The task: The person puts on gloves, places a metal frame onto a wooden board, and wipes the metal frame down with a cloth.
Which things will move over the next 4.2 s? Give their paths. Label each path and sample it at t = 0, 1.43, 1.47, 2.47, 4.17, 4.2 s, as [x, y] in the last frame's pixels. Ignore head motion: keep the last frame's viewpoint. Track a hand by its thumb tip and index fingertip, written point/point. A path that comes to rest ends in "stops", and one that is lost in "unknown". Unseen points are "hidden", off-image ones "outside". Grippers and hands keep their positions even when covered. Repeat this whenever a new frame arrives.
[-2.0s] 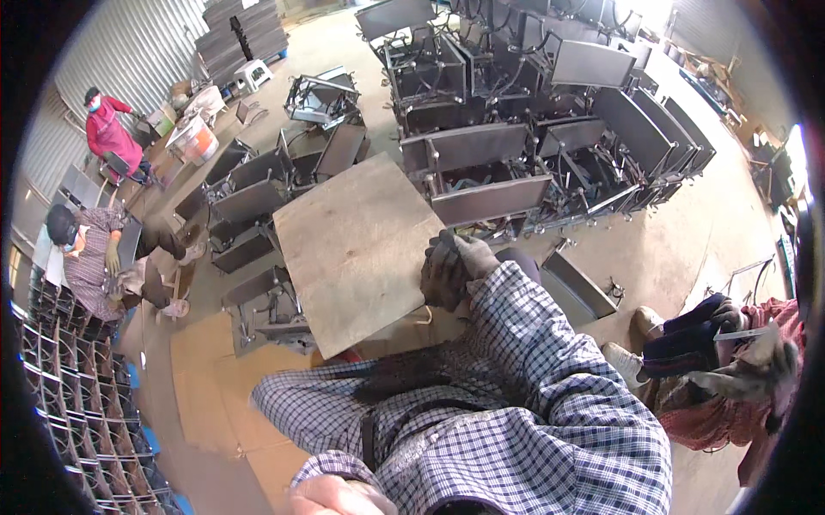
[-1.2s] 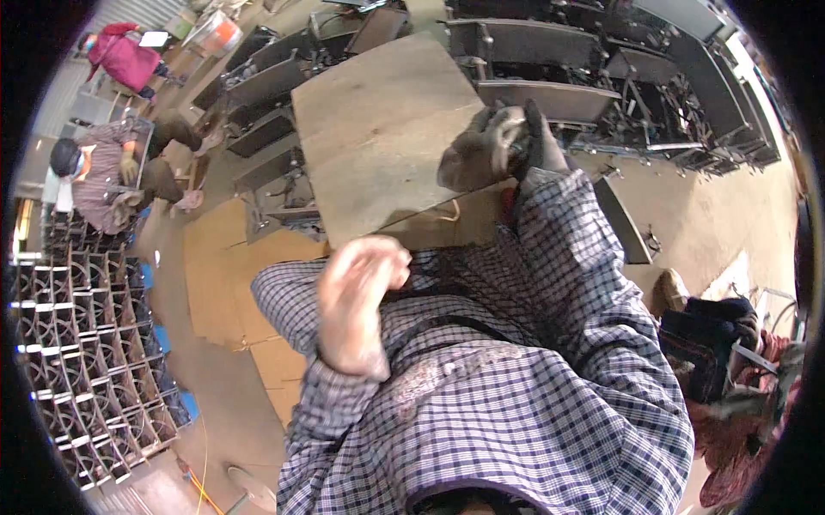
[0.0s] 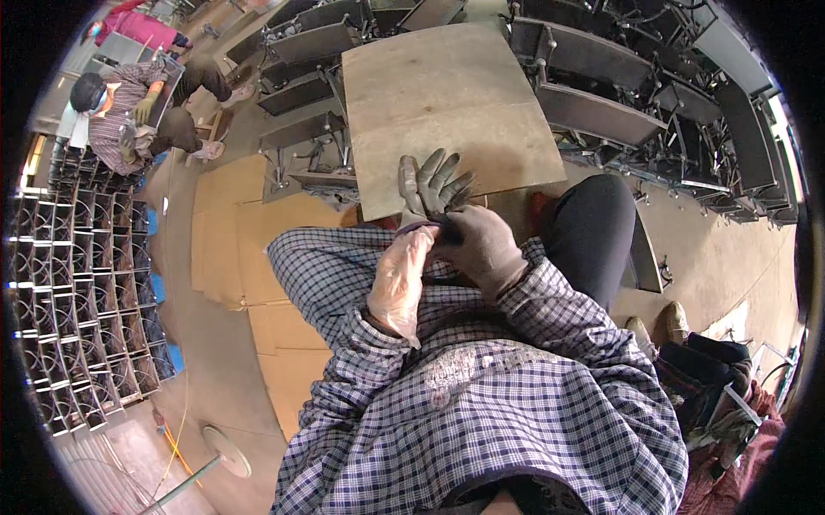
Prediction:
grey work glove: [429, 196] [406, 220] [408, 218] [389, 205] hidden hidden
left hand: [419, 237]/[432, 231] [383, 161]/[447, 163] [388, 160]/[451, 164] [344, 149]/[399, 115] [265, 179]/[262, 171] [276, 166]/[273, 158]
right hand: [436, 247]/[440, 226] [400, 311]/[401, 302] [402, 309]/[404, 301] [408, 304]/[398, 285] [533, 102]/[515, 101] [552, 109]/[536, 108]

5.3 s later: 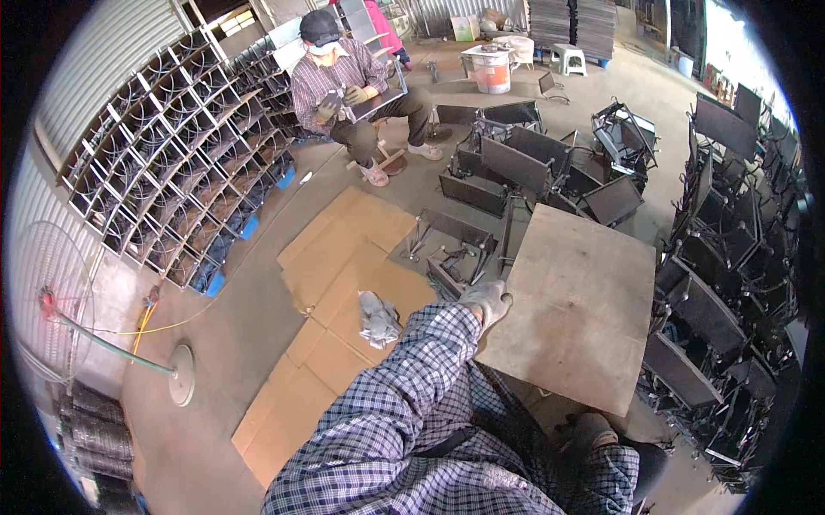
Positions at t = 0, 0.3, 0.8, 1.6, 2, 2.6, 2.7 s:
left hand: [511, 296]/[499, 292] [512, 301]/[500, 295] [513, 305]/[499, 297] [510, 308]/[498, 299] [509, 306]/[496, 299] [526, 262]/[517, 190] [570, 341]/[548, 109]

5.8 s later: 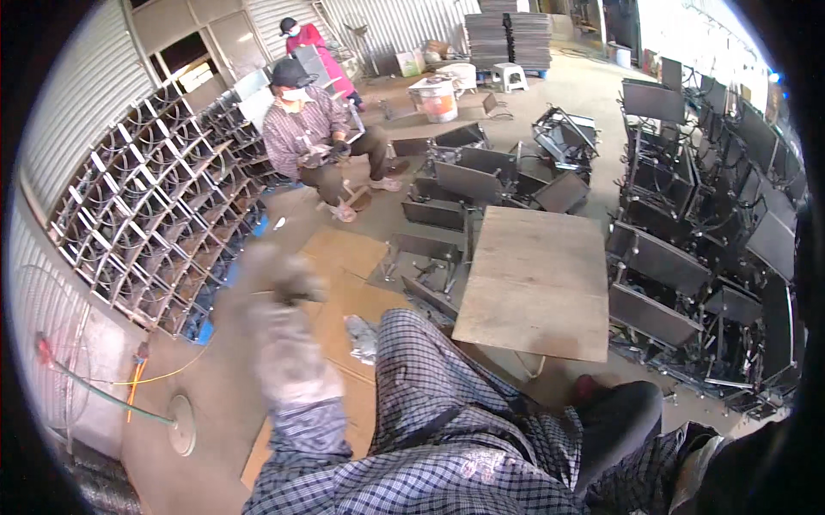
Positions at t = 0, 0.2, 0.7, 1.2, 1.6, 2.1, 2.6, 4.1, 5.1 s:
left hand: [265, 291]/[274, 277] [136, 315]/[122, 346] [194, 299]/[158, 316] [200, 307]/[170, 347] [530, 267]/[536, 270] [556, 280]/[554, 270] [554, 283]/[553, 271] [560, 281]/[557, 270] [541, 279]/[543, 269]
right hand: [789, 318]/[771, 280] [785, 324]/[770, 288] [776, 387]/[778, 357] [741, 353]/[747, 325] [555, 283]/[552, 269] [546, 277]/[547, 278] [551, 274]/[548, 280] [562, 287]/[562, 282] [536, 291]/[536, 286]

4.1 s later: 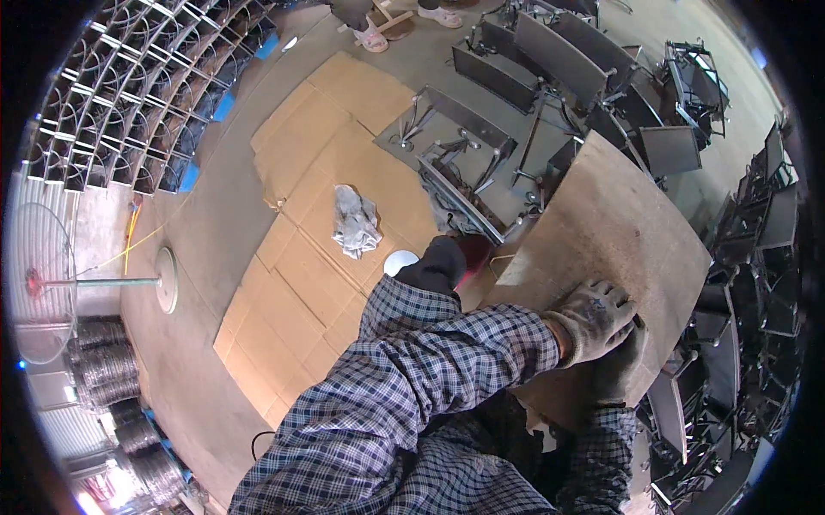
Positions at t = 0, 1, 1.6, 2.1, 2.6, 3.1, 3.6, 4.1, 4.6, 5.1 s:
left hand: [624, 333]/[630, 306] [605, 312]/[616, 297] [601, 313]/[615, 299] [595, 300]/[614, 278] [608, 314]/[619, 295] stops
right hand: [620, 324]/[623, 310] [588, 315]/[592, 303] [591, 320]/[592, 312] [596, 300]/[600, 293] [605, 311]/[607, 314] stops

